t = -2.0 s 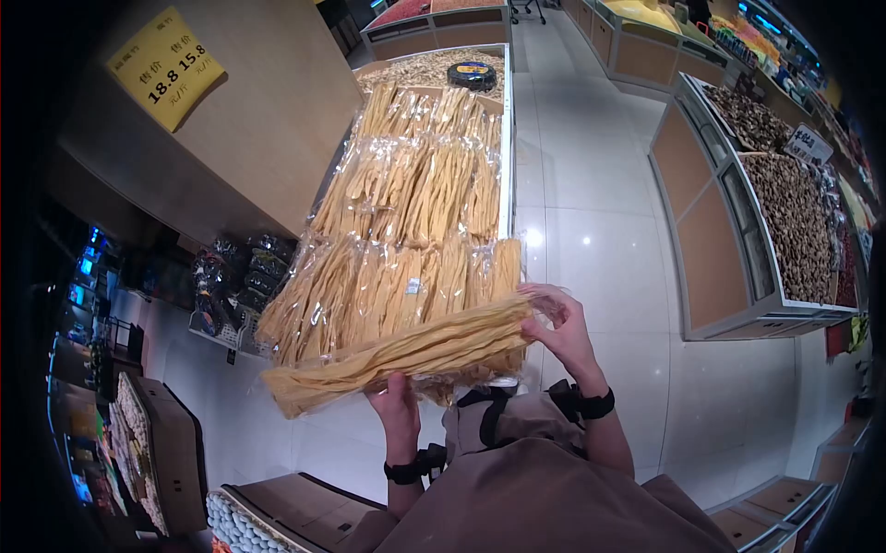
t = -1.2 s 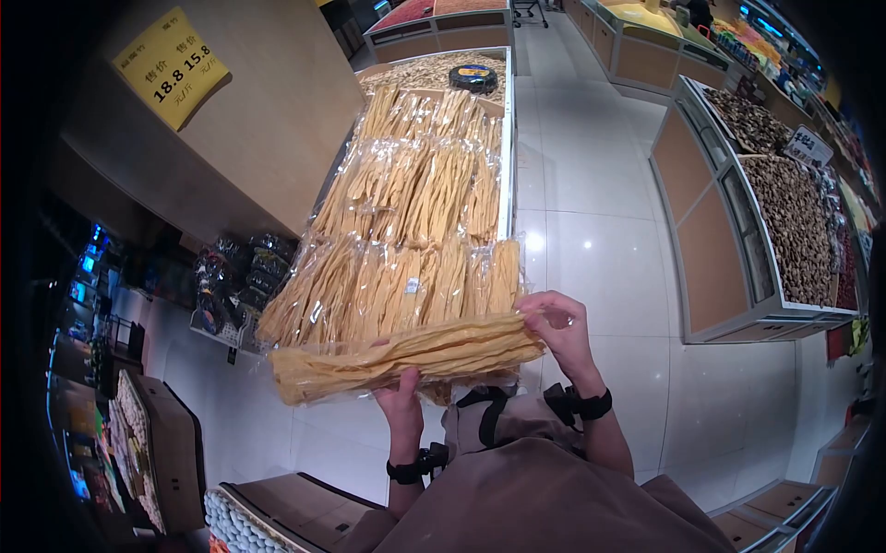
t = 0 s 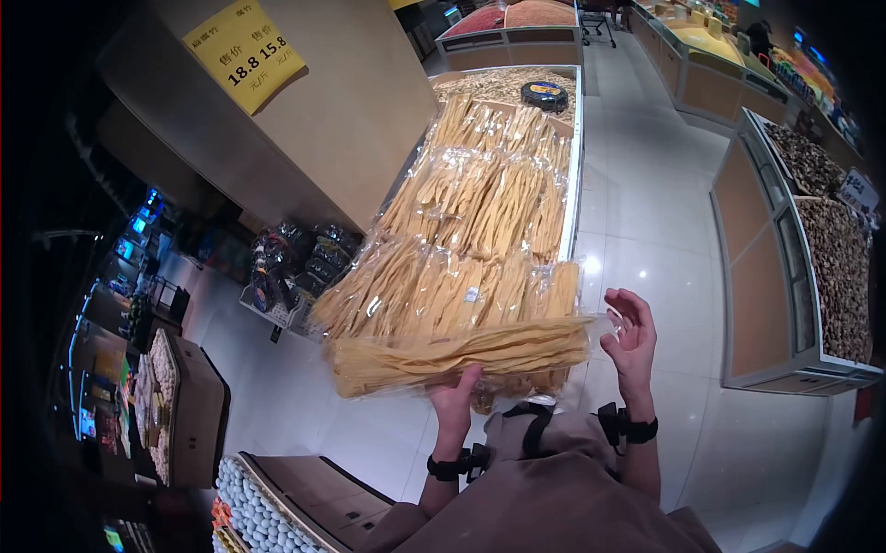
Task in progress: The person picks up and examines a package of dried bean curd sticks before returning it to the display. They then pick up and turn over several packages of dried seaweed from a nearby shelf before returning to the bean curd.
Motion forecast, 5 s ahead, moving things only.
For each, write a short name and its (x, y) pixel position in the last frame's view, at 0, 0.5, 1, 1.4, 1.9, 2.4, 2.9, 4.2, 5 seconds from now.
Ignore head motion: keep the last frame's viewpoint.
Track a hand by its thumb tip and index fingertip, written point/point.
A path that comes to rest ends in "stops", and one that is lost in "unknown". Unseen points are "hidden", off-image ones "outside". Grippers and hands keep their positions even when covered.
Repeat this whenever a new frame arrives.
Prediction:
clear bag of flat dried bean curd sticks: (464, 357) (517, 359) (583, 330) (552, 333) (555, 327) (543, 316) (546, 323) (528, 306) (528, 306)
left hand: (475, 367)/(453, 346) (512, 365)/(505, 356) (543, 376)/(547, 351) (560, 389)/(547, 342) (539, 380)/(545, 345) (554, 377)/(552, 346) (560, 387)/(557, 351) (575, 309)/(539, 279) (586, 187)/(556, 165)
right hand: (599, 332)/(615, 299) (574, 350)/(551, 341) (596, 350)/(605, 320) (561, 363)/(564, 340) (566, 359)/(580, 331) (549, 359)/(557, 331) (555, 371)/(560, 349) (612, 291)/(604, 281) (620, 172)/(615, 167)

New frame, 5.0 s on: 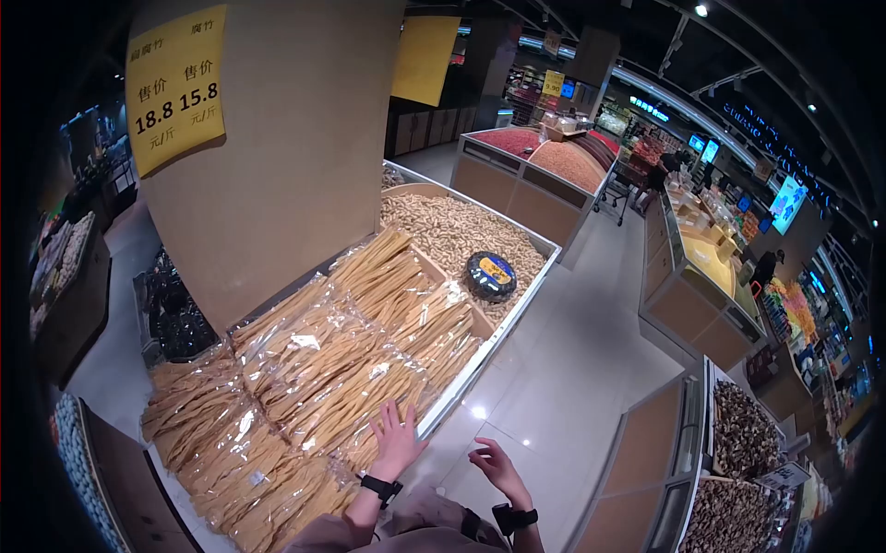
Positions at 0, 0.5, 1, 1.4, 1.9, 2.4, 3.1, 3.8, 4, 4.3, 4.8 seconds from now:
clear bag of thin dried bean curd sticks: (371, 259) (371, 259) (371, 259) (371, 259) (371, 259) (371, 259) (369, 257) (399, 254) (420, 260) stops
left hand: (428, 444)/(412, 404) (419, 405)/(398, 374) (411, 397)/(385, 373) (422, 380)/(387, 363) (413, 379)/(388, 363) (408, 360)/(387, 355) (402, 289)/(389, 277) (385, 249)/(402, 251) (385, 247)/(399, 243) (381, 248)/(382, 244) (444, 225)/(392, 213)
right hand: (471, 456)/(476, 440) (483, 408)/(484, 401) (439, 362)/(433, 356) (436, 330)/(431, 323) (423, 325)/(418, 314) (411, 249)/(411, 252) (398, 233)/(402, 242) (433, 251)/(439, 242) (464, 262)/(467, 246) (489, 247)/(482, 240) (473, 252)/(464, 249)

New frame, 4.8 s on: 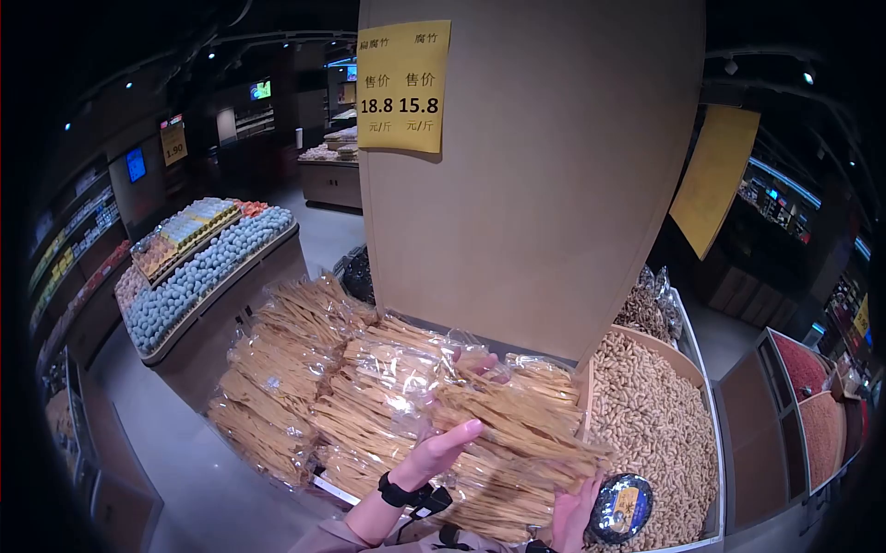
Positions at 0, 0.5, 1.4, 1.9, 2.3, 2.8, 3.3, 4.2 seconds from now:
clear bag of thin dried bean curd sticks: (515, 427) (513, 435) (499, 466) (511, 476) (510, 476) (497, 478) stops
left hand: (480, 426)/(457, 353) (477, 443)/(457, 357) (427, 478)/(432, 391) (452, 484)/(455, 406) (448, 485)/(451, 415) (428, 484)/(429, 413) (433, 480)/(431, 411) (443, 481)/(446, 416)
right hand: (589, 480)/(599, 466) (589, 487)/(602, 470) (594, 516)/(587, 491) (605, 530)/(598, 504) (602, 533)/(594, 507) (595, 526)/(587, 501) stops

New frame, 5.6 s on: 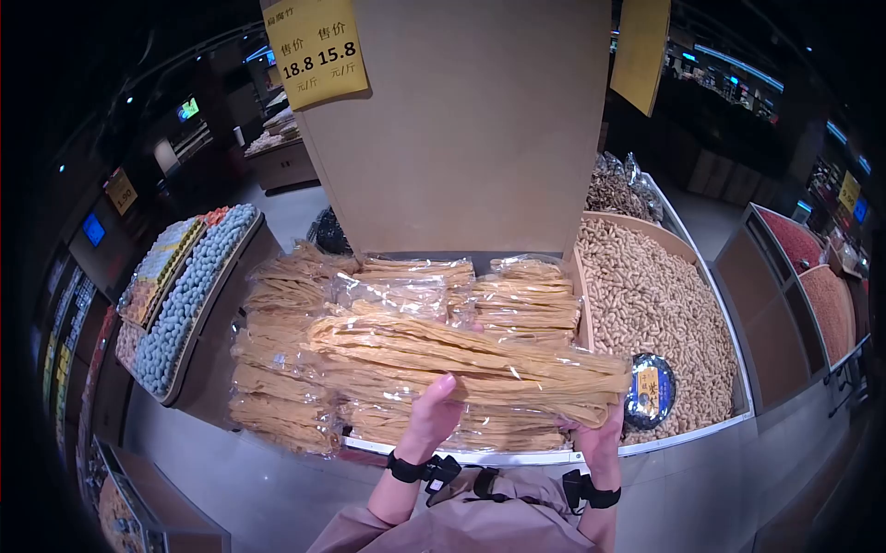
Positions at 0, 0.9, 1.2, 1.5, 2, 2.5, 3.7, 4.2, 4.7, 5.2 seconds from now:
clear bag of thin dried bean curd sticks: (468, 365) (514, 377) (452, 361) (480, 364) (481, 364) (517, 425) (544, 415) (547, 393) (535, 377) (544, 368)
left hand: (454, 378)/(471, 344) (456, 373)/(493, 387) (430, 395)/(445, 392) (414, 394)/(428, 341) (440, 424)/(428, 399) (352, 371)/(448, 365) (466, 439)/(488, 402) (469, 424)/(489, 385) (465, 418)/(471, 379) (467, 422)/(465, 376)
right hand: (621, 426)/(605, 376) (556, 443)/(605, 397) (567, 407)/(602, 368) (586, 410)/(568, 384) (606, 402)/(605, 380) (632, 397)/(636, 381) (620, 393)/(625, 388) (590, 400)/(620, 369) (556, 414)/(572, 369) (510, 436)/(492, 398)

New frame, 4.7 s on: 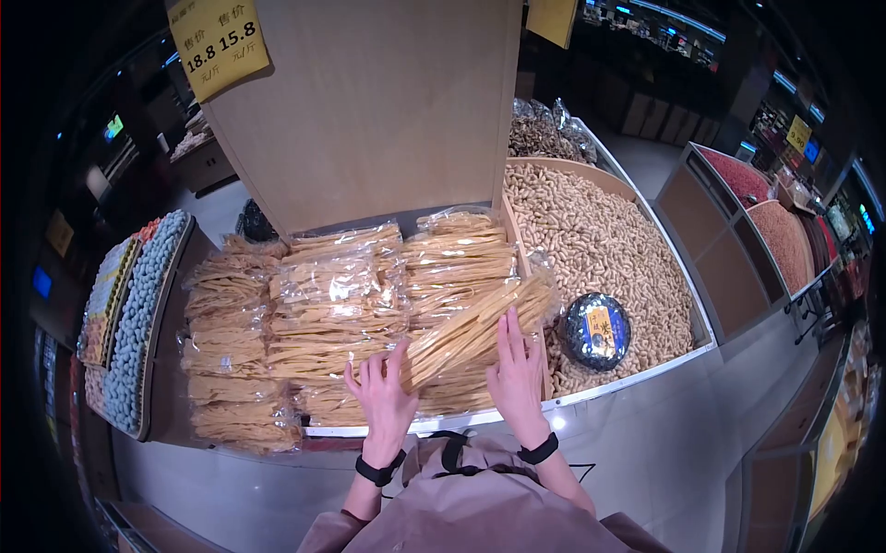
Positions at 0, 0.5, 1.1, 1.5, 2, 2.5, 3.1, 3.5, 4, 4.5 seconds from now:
clear bag of thin dried bean curd sticks: (472, 332) (479, 321) (489, 332) (463, 330) (459, 333) (475, 313) (458, 314) (440, 327) (432, 338) (445, 271)
left hand: (409, 387)/(404, 344) (411, 390)/(397, 343) (412, 379)/(410, 339) (388, 385)/(388, 344) (389, 387)/(389, 349) (405, 365)/(405, 328) (392, 371)/(392, 330) (381, 382)/(377, 341) (368, 392)/(364, 351) (430, 360)/(411, 321)
right hand: (503, 368)/(510, 318) (458, 399)/(429, 362) (444, 413)/(413, 382) (423, 416)/(393, 394) (431, 408)/(392, 388) (447, 385)/(405, 361) (454, 380)/(412, 348) (475, 361)/(445, 329) (507, 333)/(510, 289) (452, 331)/(449, 307)

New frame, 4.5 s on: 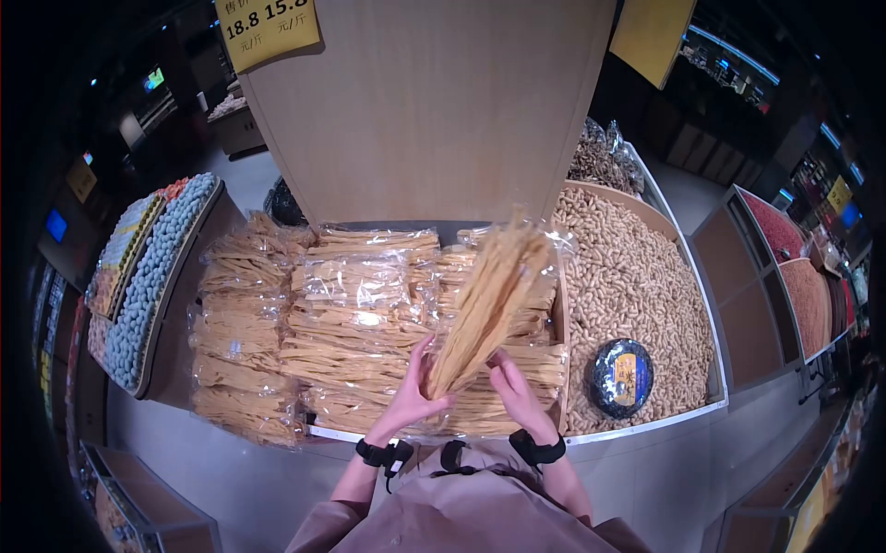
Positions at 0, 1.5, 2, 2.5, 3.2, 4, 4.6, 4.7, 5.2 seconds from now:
clear bag of thin dried bean curd sticks: (487, 307) (531, 331) (532, 264) (499, 249) stops
left hand: (457, 400)/(443, 353) (473, 330)/(469, 319) (463, 327)/(466, 319) (450, 326)/(452, 319) (468, 384)/(471, 350) (463, 406)/(466, 375) (406, 420)/(399, 387) stops
right hand: (486, 374)/(485, 345) (604, 373)/(625, 357) (599, 283)/(615, 274) (544, 249)/(561, 232) (512, 339)/(523, 312) (505, 392)/(510, 357) (516, 404)/(520, 370) stops

